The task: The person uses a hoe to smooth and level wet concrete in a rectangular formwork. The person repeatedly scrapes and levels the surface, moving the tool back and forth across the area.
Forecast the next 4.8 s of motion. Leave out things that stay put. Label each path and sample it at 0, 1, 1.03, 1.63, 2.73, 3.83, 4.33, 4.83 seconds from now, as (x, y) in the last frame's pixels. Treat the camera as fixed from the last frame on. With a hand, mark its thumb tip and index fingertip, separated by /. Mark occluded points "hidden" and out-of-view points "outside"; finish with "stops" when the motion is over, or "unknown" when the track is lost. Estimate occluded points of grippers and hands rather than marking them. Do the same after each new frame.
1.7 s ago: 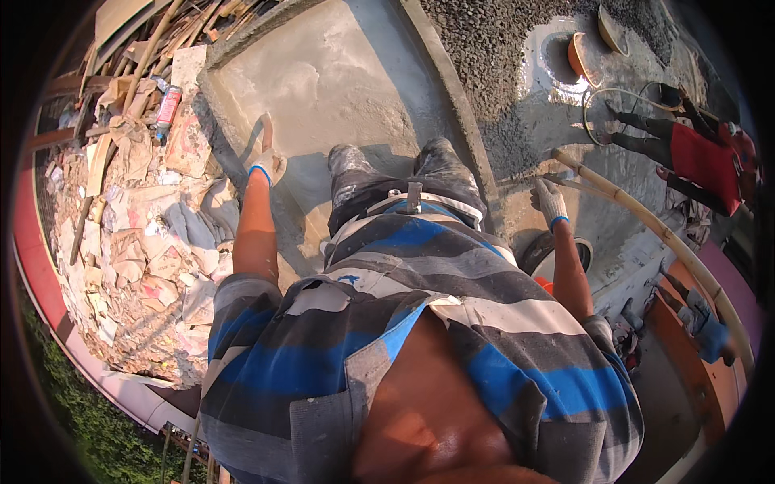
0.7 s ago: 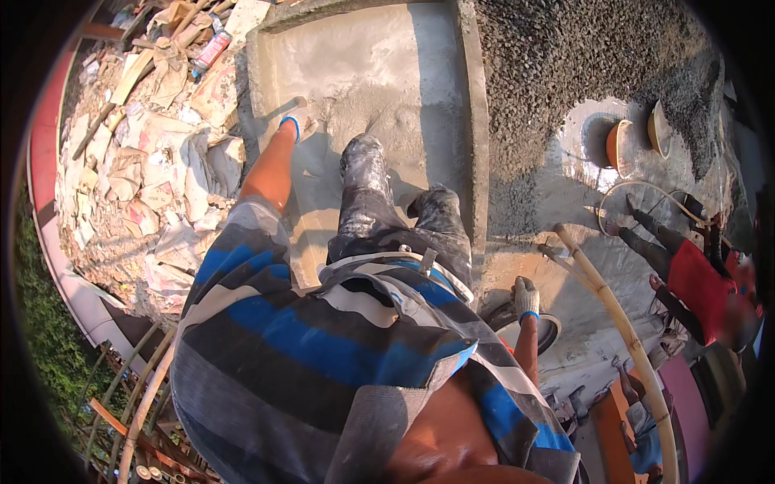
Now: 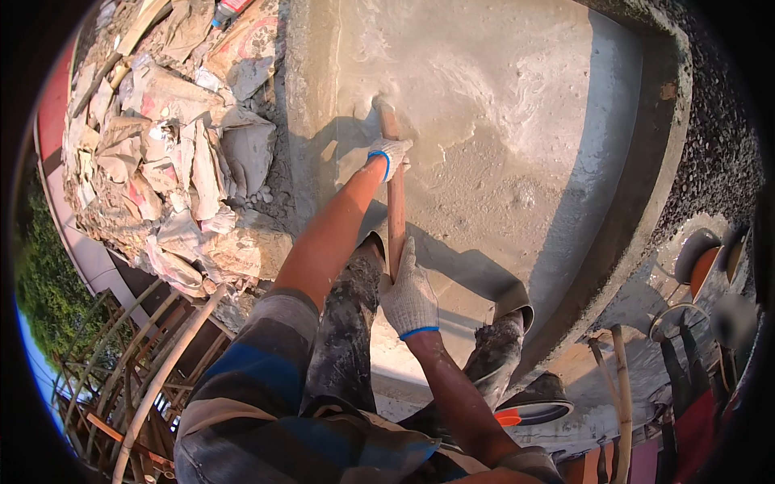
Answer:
wooden-handled hoe: (394, 157) (364, 138) (366, 136) (423, 259) (406, 267) (367, 163) (354, 199) (412, 282)
left hand: (407, 141)/(401, 146) (379, 105)/(374, 113) (380, 109)/(374, 116) (430, 226)/(429, 226) (420, 215)/(417, 214) (389, 131)/(380, 141) (363, 178)/(361, 184) (414, 244)/(414, 243)
right hand: (382, 280)/(410, 244) (349, 240)/(350, 239) (354, 245)/(354, 244) (430, 339)/(427, 343) (399, 338)/(400, 343) (357, 267)/(362, 262) (333, 297)/(339, 292) (415, 359)/(412, 360)

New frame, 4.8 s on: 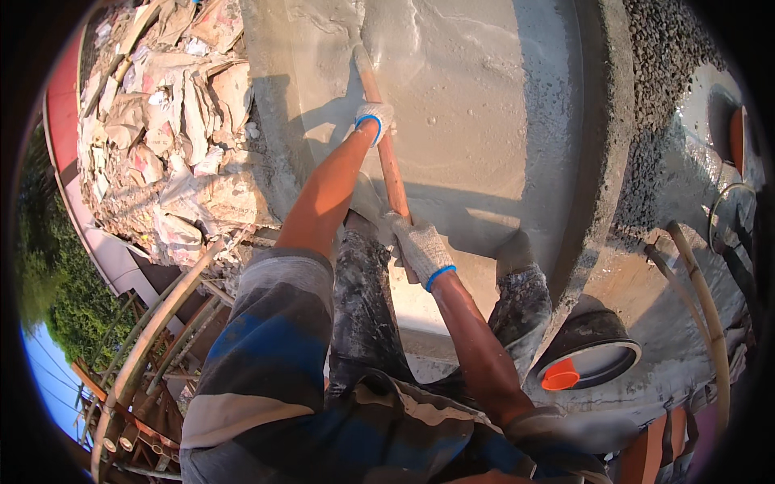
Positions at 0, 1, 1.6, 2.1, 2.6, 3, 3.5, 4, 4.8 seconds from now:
wooden-handled hoe: (381, 131) (400, 114) (308, 76) (341, 110) (434, 162) (452, 258) (296, 56) (313, 110) (439, 176)
left hand: (389, 111)/(390, 113) (433, 124)/(428, 128) (323, 68)/(319, 75) (356, 108)/(348, 106) (446, 156)/(443, 160) (522, 295)/(516, 291) (313, 37)/(313, 46) (329, 97)/(325, 104) (451, 171)/(447, 173)
right hand: (389, 217)/(392, 232) (458, 288)/(476, 279) (287, 162)/(302, 165) (334, 203)/(343, 217) (496, 283)/(501, 288) (559, 382)/(568, 373) (296, 156)/(311, 162) (291, 200)/(299, 211) (505, 302)/(509, 306)

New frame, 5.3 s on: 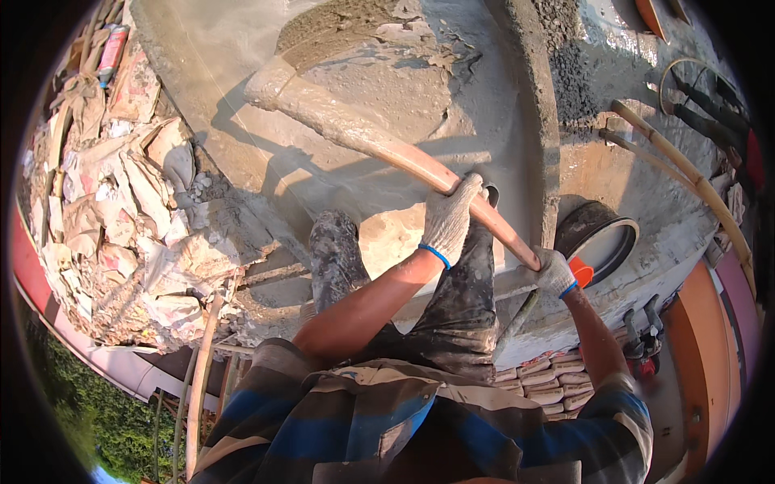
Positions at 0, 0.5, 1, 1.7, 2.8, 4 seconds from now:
wooden-handled hoe: (390, 150) (229, 109) (291, 149) (423, 220) (272, 164) (429, 247)
left hand: (476, 177)/(476, 185) (239, 84)/(239, 95) (294, 133)/(293, 140) (478, 245)/(469, 243) (276, 140)/(273, 150) (485, 279)/(473, 271)
right hand: (522, 270)/(531, 258) (239, 187)/(251, 189) (319, 234)/(329, 239) (518, 318)/(520, 306) (290, 243)/(300, 243) (519, 345)/(526, 337)

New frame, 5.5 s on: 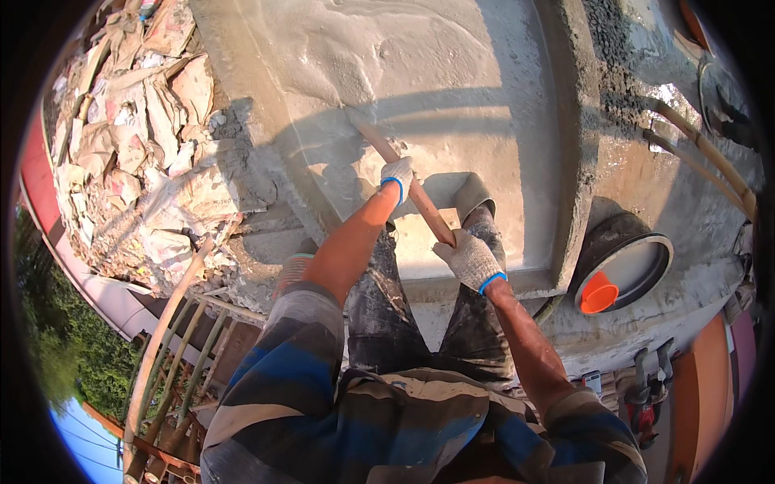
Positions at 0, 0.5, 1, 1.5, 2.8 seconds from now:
wooden-handled hoe: (397, 163) (428, 197) (327, 101) (287, 92) (285, 72)
left hand: (408, 159)/(408, 166) (480, 224)/(469, 220) (320, 126)/(317, 140) (279, 118)/(277, 130) (295, 66)/(290, 77)
right hand: (437, 249)/(452, 247) (514, 334)/(524, 315) (555, 288)/(562, 274) (471, 357)/(464, 351) (481, 356)/(479, 354)

